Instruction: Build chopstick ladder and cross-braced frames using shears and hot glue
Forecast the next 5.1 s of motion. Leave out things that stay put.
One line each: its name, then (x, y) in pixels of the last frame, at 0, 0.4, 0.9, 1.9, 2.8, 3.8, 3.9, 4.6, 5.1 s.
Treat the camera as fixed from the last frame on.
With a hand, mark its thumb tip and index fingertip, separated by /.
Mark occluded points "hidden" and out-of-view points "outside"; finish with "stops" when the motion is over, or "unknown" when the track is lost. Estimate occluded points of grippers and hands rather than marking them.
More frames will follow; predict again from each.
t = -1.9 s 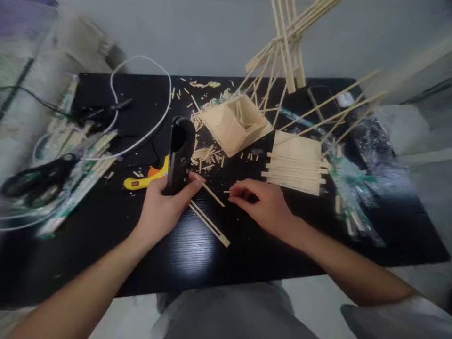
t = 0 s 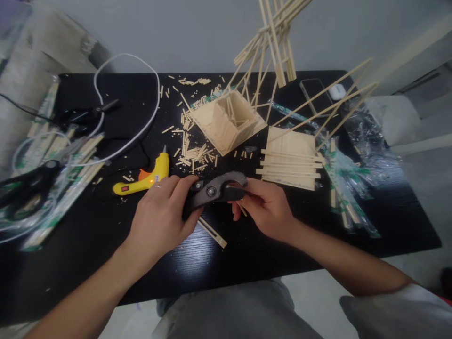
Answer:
black cutting shears: (210, 191) (211, 191) (211, 191) (201, 183) (156, 158) (182, 168) (181, 168) (199, 186) (216, 206)
single wooden chopstick length: (241, 207) (242, 207) (242, 207) (235, 200) (205, 184) (208, 214) (207, 214) (213, 199) (215, 186)
left hand: (197, 199)/(196, 179) (196, 201)/(196, 183) (193, 200)/(195, 185) (204, 194)/(198, 205) (189, 178)/(185, 183) (208, 190)/(201, 190) (209, 191)/(202, 191) (220, 214)/(210, 192) (217, 220)/(220, 204)
right hand: (231, 192)/(230, 206) (230, 192)/(233, 208) (230, 191)/(233, 206) (227, 195)/(219, 188) (240, 180)/(232, 173) (208, 234)/(212, 217) (208, 235)/(212, 217) (214, 219)/(215, 203) (216, 220)/(222, 202)

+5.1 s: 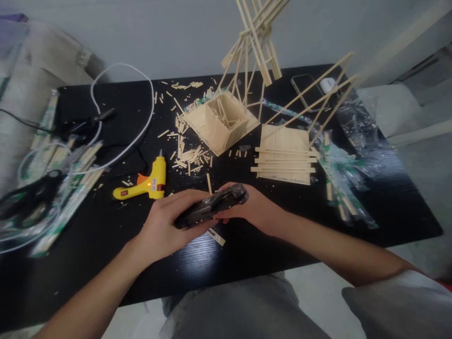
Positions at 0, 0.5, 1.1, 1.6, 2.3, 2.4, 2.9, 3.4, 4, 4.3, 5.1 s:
black cutting shears: (212, 205) (212, 209) (206, 203) (194, 182) (204, 188) stops
single wooden chopstick length: (210, 186) (212, 186) (213, 184) (228, 169) (225, 173) (225, 173) (225, 174) (225, 174) (223, 175) (219, 169) (213, 169)
left hand: (213, 219)/(216, 203) (213, 221)/(217, 206) (213, 221)/(213, 198) (181, 194)/(181, 176) (191, 201)/(189, 184) (191, 202)/(189, 187) (190, 202)/(188, 189) (188, 204)/(188, 189) (176, 205)/(185, 195) (181, 200)/(185, 188) (197, 196)/(184, 206)
right hand: (210, 219)/(218, 201) (210, 226)/(219, 199) (211, 224)/(229, 191) (228, 185)/(248, 174) (234, 184)/(241, 181) (233, 184)/(242, 182) (233, 184)/(243, 185) (233, 185)/(243, 186) (233, 186)/(242, 187) (229, 182)/(233, 179) (222, 192)/(223, 192)

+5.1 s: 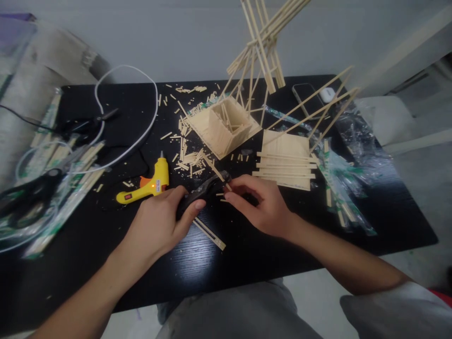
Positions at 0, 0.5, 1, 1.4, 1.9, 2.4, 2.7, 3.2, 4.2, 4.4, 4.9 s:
black cutting shears: (204, 190) (206, 194) (208, 195) (208, 198) (208, 195) (208, 197) (207, 196) (209, 196) (205, 211) (206, 209) (192, 185)
single wooden chopstick length: (217, 172) (217, 173) (219, 173) (219, 175) (219, 173) (219, 174) (218, 174) (220, 174) (227, 190) (228, 190) (223, 198)
left hand: (199, 199)/(185, 209) (200, 202)/(185, 213) (203, 204)/(188, 211) (201, 206)/(188, 216) (201, 204)/(186, 214) (202, 205)/(186, 215) (202, 203)/(185, 215) (203, 204)/(185, 213) (210, 213)/(185, 222) (209, 213)/(183, 222) (204, 195)/(197, 200)
right hand: (225, 195)/(226, 196) (226, 192)/(227, 200) (229, 193)/(234, 212) (228, 197)/(233, 214) (224, 193)/(234, 211) (223, 195)/(231, 210) (218, 201)/(228, 208) (224, 195)/(231, 214) (225, 199)/(222, 198) (225, 197)/(224, 198) (219, 201)/(220, 205)

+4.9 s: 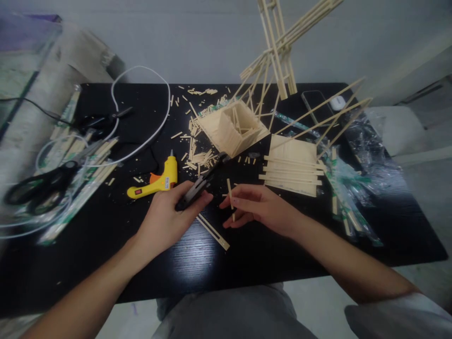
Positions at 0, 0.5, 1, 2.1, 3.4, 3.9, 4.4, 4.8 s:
black cutting shears: (200, 184) (192, 182) (211, 192) (214, 196) (192, 172) (203, 179) (204, 179) (194, 172)
single wooden chopstick length: (230, 199) (200, 206) hidden hidden (211, 206) (217, 215) (217, 214) (212, 205)
short wooden chopstick piece: hidden hidden hidden hidden (226, 207) (222, 222) (221, 222) (235, 192)
left hand: (211, 194)/(203, 199) (202, 192)/(198, 200) (190, 199)/(191, 188) (189, 206)/(193, 198) (210, 192)/(205, 202) (217, 200)/(211, 208) (219, 200)/(214, 208) (210, 191)/(207, 203)
right hand: (227, 201)/(227, 205) (225, 226)/(225, 212) (229, 205)/(230, 196) (231, 202)/(234, 202) (223, 213)/(223, 205) (218, 226)/(219, 213) (219, 225)/(220, 212) (235, 191)/(232, 192)

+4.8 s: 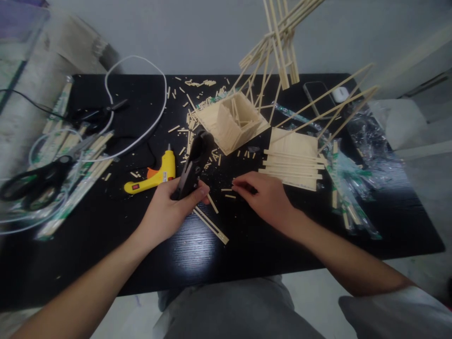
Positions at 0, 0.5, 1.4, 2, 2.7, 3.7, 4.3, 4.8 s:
black cutting shears: (192, 166) (190, 166) (201, 172) (202, 174) (221, 199) (219, 201) (220, 202) (217, 199)
single wooden chopstick length: (210, 200) (210, 198) (215, 207) (217, 201) (221, 187) (223, 188) (224, 188) (223, 184)
left hand: (209, 186)/(206, 197) (209, 184)/(205, 195) (214, 192)/(210, 202) (218, 194)/(212, 193) (218, 213)/(222, 200) (221, 216)/(221, 201) (221, 217)/(222, 202) (220, 216)/(220, 194)
right hand: (234, 186)/(231, 186) (243, 178)/(235, 177) (215, 214)/(218, 209) (216, 214)/(220, 200) (218, 216)/(224, 197) (220, 220)/(233, 191) (219, 221)/(233, 193) (220, 213)/(235, 190)

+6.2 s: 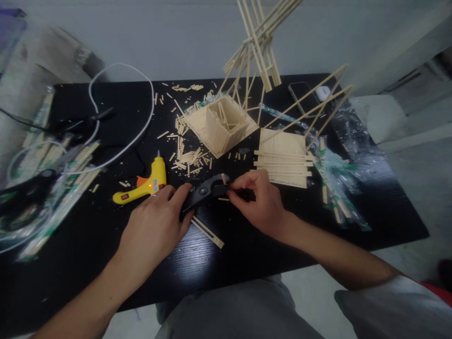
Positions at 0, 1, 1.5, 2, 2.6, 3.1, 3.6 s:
black cutting shears: (203, 192) (203, 191) (202, 191) (202, 192) (201, 192) (195, 186) (203, 192)
single wooden chopstick length: (224, 179) (225, 178) (224, 178) (225, 179) (223, 179) (214, 170) (218, 176)
left hand: (187, 204)/(187, 187) (187, 203)/(187, 185) (186, 205)/(186, 186) (178, 208)/(186, 187) (174, 207)/(184, 195) (186, 196)/(176, 193) (197, 199)/(182, 208)
right hand: (231, 190)/(239, 187) (232, 188)/(243, 188) (232, 188)/(245, 189) (232, 189)/(246, 190) (231, 190)/(245, 191) (229, 182)/(228, 182) (223, 197)/(223, 198)

